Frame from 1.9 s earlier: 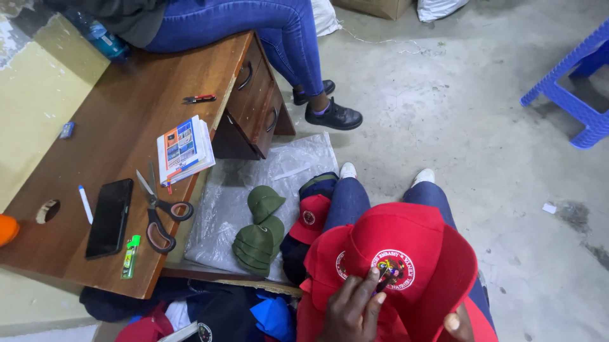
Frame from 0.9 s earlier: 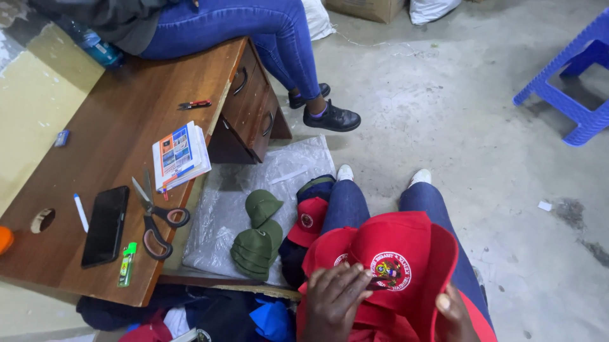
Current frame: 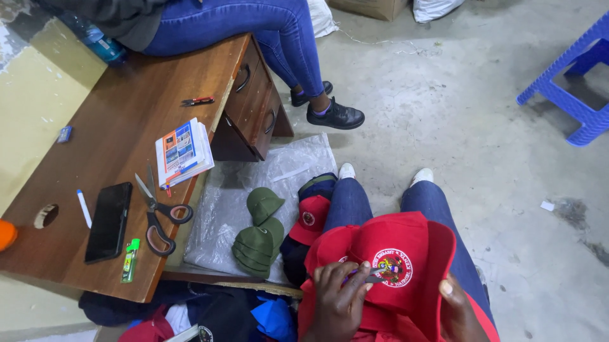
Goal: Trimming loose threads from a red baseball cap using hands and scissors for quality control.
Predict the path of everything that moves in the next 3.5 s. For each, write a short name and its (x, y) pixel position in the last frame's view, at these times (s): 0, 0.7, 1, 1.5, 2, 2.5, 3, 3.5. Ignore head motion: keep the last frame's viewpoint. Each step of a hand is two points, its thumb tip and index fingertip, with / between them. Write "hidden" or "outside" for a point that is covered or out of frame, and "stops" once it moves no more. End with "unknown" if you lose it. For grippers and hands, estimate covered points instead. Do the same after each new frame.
red baseball cap with round emblem: (402, 263) (400, 266) (402, 267) (397, 266) (395, 270) (392, 265) stops
purple thread snips: (366, 276) (347, 277) (354, 279) (367, 282) (375, 282) (372, 279) (368, 282) (367, 284)
left hand: (368, 287)/(370, 265) (354, 286)/(351, 263) (359, 290)/(358, 269) (379, 299)/(384, 277) (376, 296)/(383, 277) (376, 294)/(378, 272) stops
right hand: (443, 284)/(421, 260) (445, 281)/(419, 260) (446, 280)/(422, 260) (436, 283)/(412, 257) (434, 283)/(412, 262) (428, 290)/(417, 261) (425, 295)/(416, 259) (422, 302)/(411, 259)

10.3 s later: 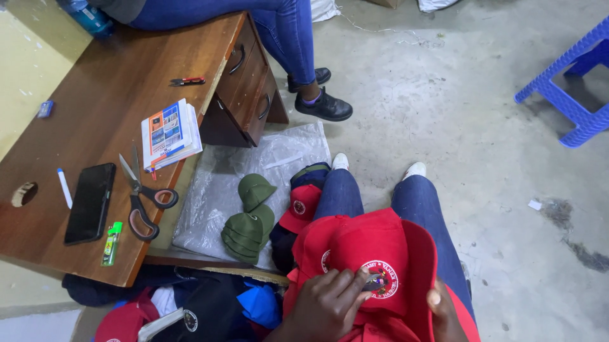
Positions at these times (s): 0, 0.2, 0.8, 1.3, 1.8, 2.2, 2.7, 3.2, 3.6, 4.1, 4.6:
left hand: (364, 292)/(365, 271) (363, 294)/(365, 272) (362, 295)/(369, 276) (362, 297)/(370, 278) (364, 298)/(372, 277) (363, 297)/(370, 281) (361, 298)/(370, 280) (353, 301)/(369, 281) (360, 297)/(369, 278) (359, 299)/(370, 277) (363, 295)/(365, 276)

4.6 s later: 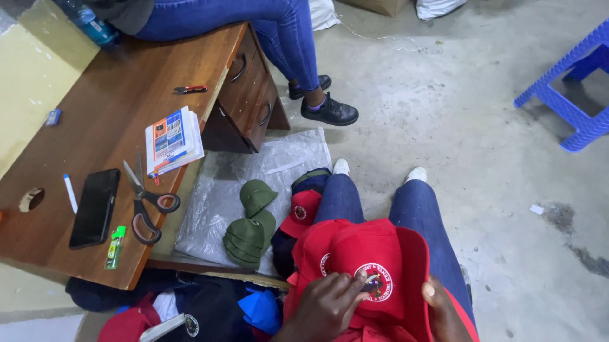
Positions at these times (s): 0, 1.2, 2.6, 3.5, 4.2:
red baseball cap with round emblem: (383, 269) (383, 267) (388, 266) (389, 262) (394, 264)
left hand: (362, 294)/(364, 275) (359, 296)/(373, 274) (373, 296)/(371, 278) (370, 299)/(366, 278) (375, 297)/(372, 278)
right hand: (426, 285)/(402, 267) (427, 279)/(404, 261) (432, 294)/(404, 261) (438, 288)/(408, 256) (454, 276)/(418, 250)

